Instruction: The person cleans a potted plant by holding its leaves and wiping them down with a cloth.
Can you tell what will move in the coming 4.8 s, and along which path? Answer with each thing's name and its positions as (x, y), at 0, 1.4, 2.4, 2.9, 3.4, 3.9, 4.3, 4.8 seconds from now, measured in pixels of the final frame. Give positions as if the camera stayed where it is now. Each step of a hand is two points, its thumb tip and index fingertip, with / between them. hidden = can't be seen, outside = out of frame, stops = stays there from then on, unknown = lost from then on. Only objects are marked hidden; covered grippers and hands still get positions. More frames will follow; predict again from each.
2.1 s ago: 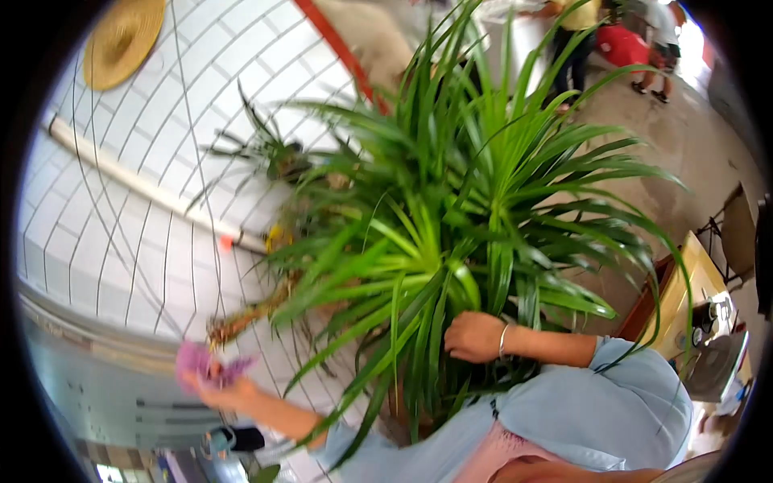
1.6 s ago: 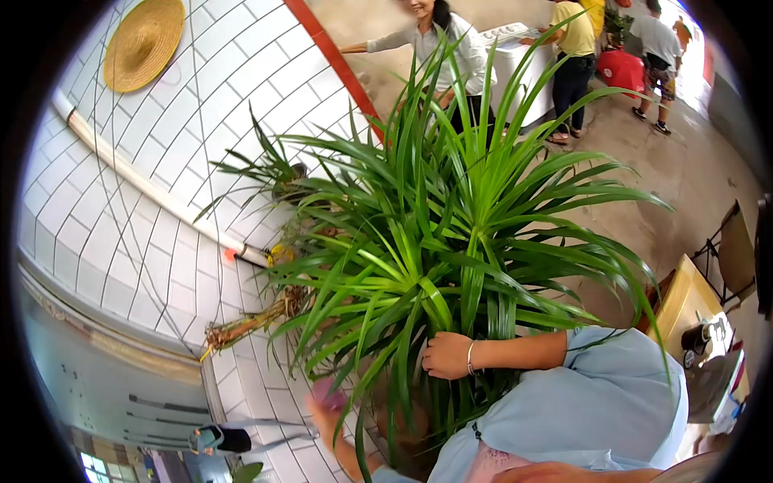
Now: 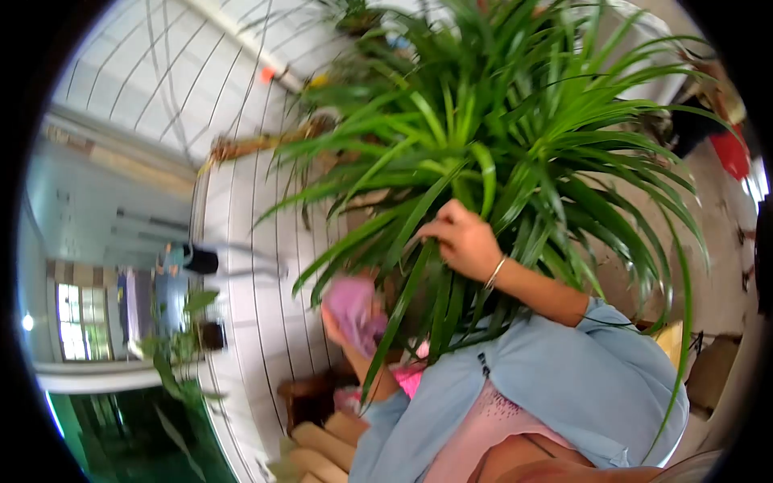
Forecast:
pink-purple cleaning cloth: (356, 309) hidden (450, 221) (442, 240) (438, 256) (442, 235) (448, 248) (425, 256)
left hand: (340, 289)/(350, 266) (441, 214)/(452, 206) (451, 231)/(450, 216) (442, 240)/(443, 227) (451, 250)/(440, 227) (452, 260)/(445, 231) (450, 257)/(451, 242) (427, 269)/(405, 243)
right hand: (451, 231)/(433, 222) (442, 252)/(432, 239) (451, 263)/(444, 236) (471, 242)/(461, 216) (464, 247)/(456, 227) (461, 247)/(457, 227) (460, 247)/(459, 232) (470, 241)/(449, 228)

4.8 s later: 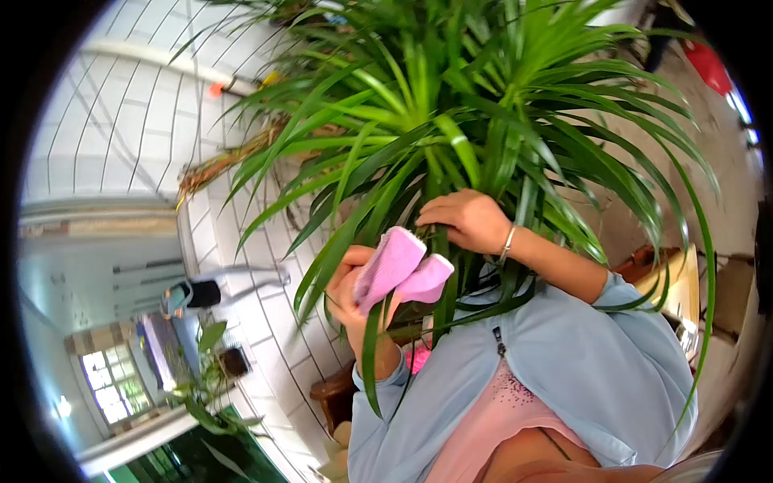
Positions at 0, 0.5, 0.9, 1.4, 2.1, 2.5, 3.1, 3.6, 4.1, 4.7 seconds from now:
pink-purple cleaning cloth: (399, 270) (277, 434) (326, 359) (333, 302) (376, 195) (387, 198) (359, 257) (277, 385) (297, 275) (402, 160)
left hand: (403, 286)/(375, 260) (241, 433)/(243, 427) (302, 339)/(302, 324) (318, 289)/(327, 276) (384, 207)/(377, 184) (389, 207)/(384, 191) (369, 262)/(356, 246) (281, 351)/(275, 358) (281, 262)/(293, 250) (402, 162)/(404, 145)
right hand: (451, 225)/(424, 219) (449, 236)/(424, 228) (422, 207)/(404, 199) (408, 199)/(377, 174) (402, 190)/(385, 177) (403, 194)/(389, 182) (408, 195)/(387, 182) (397, 204)/(371, 183) (388, 179)/(369, 161) (413, 183)/(397, 156)

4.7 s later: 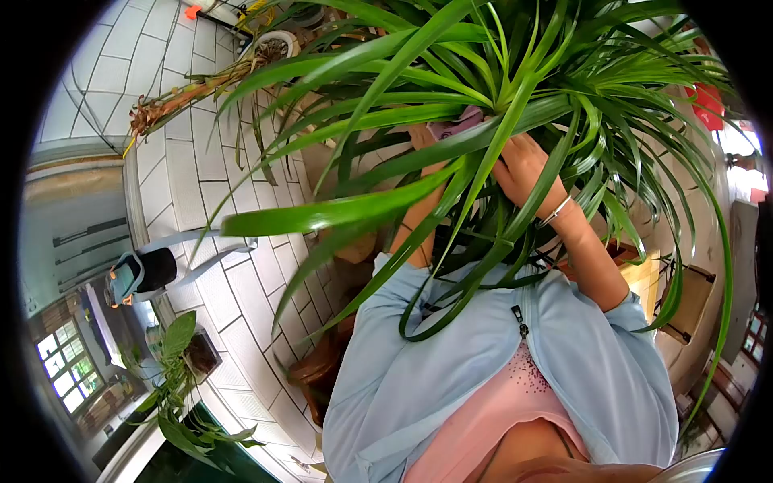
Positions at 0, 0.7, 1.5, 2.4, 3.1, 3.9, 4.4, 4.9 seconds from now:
pink-purple cleaning cloth: (459, 123) (439, 119) (243, 249) (429, 110) (403, 105) (164, 243) (329, 211) (386, 178)
left hand: (466, 126)/(460, 106) (433, 104)/(432, 97) (233, 221)/(235, 226) (437, 125)/(426, 113) (424, 79)/(413, 79) (119, 249)/(128, 225) (301, 195)/(321, 184) (384, 147)/(394, 141)
right hand: (496, 158)/(487, 122) (491, 165)/(484, 134) (490, 169)/(486, 137) (494, 167)/(492, 133) (496, 171)/(490, 139) (494, 171)/(488, 137) (475, 171)/(461, 143) (470, 172)/(455, 141)

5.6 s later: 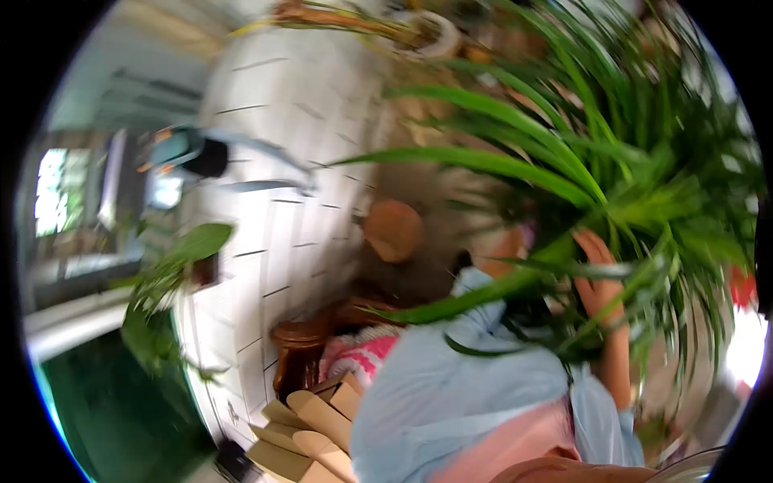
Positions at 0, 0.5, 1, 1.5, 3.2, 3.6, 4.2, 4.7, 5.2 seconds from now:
pink-purple cleaning cloth: (525, 235) (494, 218) (452, 197) (484, 225) (536, 192) (499, 186) (348, 192) (486, 176) (505, 174)
left hand: (554, 216)/(552, 203) (541, 204)/(536, 193) (482, 189)/(469, 170) (516, 209)/(515, 189) (547, 188)/(544, 184) (509, 180)/(506, 170) (345, 170)/(340, 161) (520, 166)/(524, 154) (474, 132)/(490, 130)

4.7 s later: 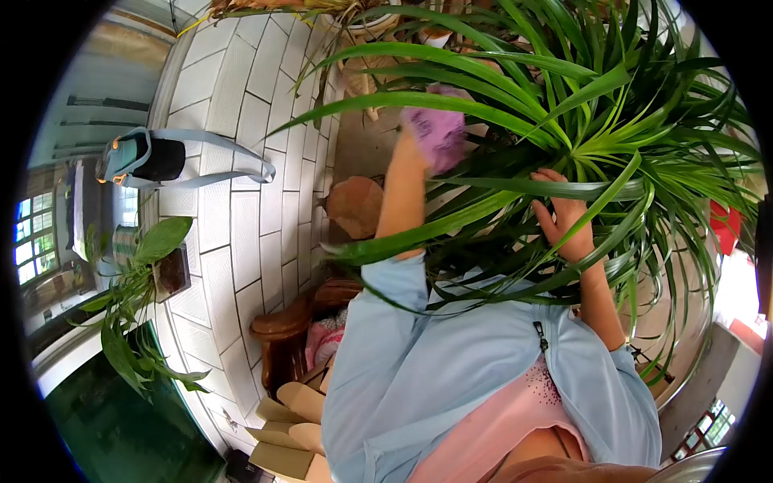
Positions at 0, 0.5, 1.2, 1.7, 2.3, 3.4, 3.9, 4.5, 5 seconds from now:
pink-purple cleaning cloth: (437, 128) (459, 125) (418, 190) (506, 146) (410, 171) (461, 169) (667, 363) (627, 374) (624, 351)
left hand: (472, 112)/(475, 100) (421, 88)/(437, 84) (447, 189)/(445, 172) (511, 154)/(507, 141) (406, 160)/(415, 145) (540, 204)/(535, 189) (663, 364)/(672, 353) (645, 318)/(658, 310) (632, 322)/(635, 308)
right hand: (538, 201)/(538, 173) (545, 205)/(542, 176) (531, 199)/(527, 172) (534, 201)/(533, 174) (539, 205)/(535, 174) (627, 320)/(627, 304) (661, 372)/(657, 354) (631, 383)/(637, 366) (632, 353)/(634, 341)

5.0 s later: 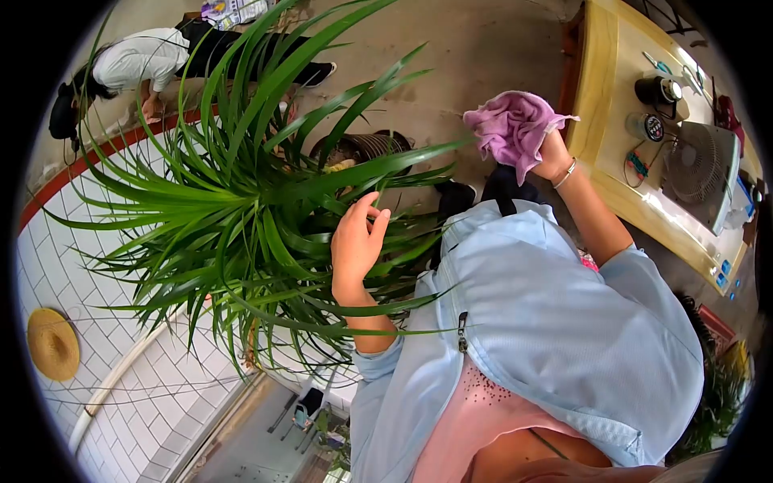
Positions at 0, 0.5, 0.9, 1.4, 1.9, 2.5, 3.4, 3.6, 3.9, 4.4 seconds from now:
pink-purple cleaning cloth: (513, 129) (480, 133) (437, 159) (356, 174) (366, 183) (453, 158) (517, 95) (464, 83) (359, 164) (331, 210)
left hand: (387, 212)/(376, 194) (357, 235)/(347, 226) (365, 246)/(359, 240) (370, 253)/(362, 230) (369, 246)/(361, 223) (391, 217)/(382, 203) (264, 261)/(274, 219) (270, 264)/(271, 233) (270, 308)/(275, 263) (281, 253)/(264, 233)
right hand: (529, 102)/(500, 101) (483, 112)/(464, 113) (428, 143)/(418, 148) (347, 182)/(340, 170) (364, 188)/(370, 181) (446, 161)/(453, 154) (525, 70)/(498, 57) (475, 62)/(446, 57) (342, 150)/(316, 166) (309, 189)/(297, 217)

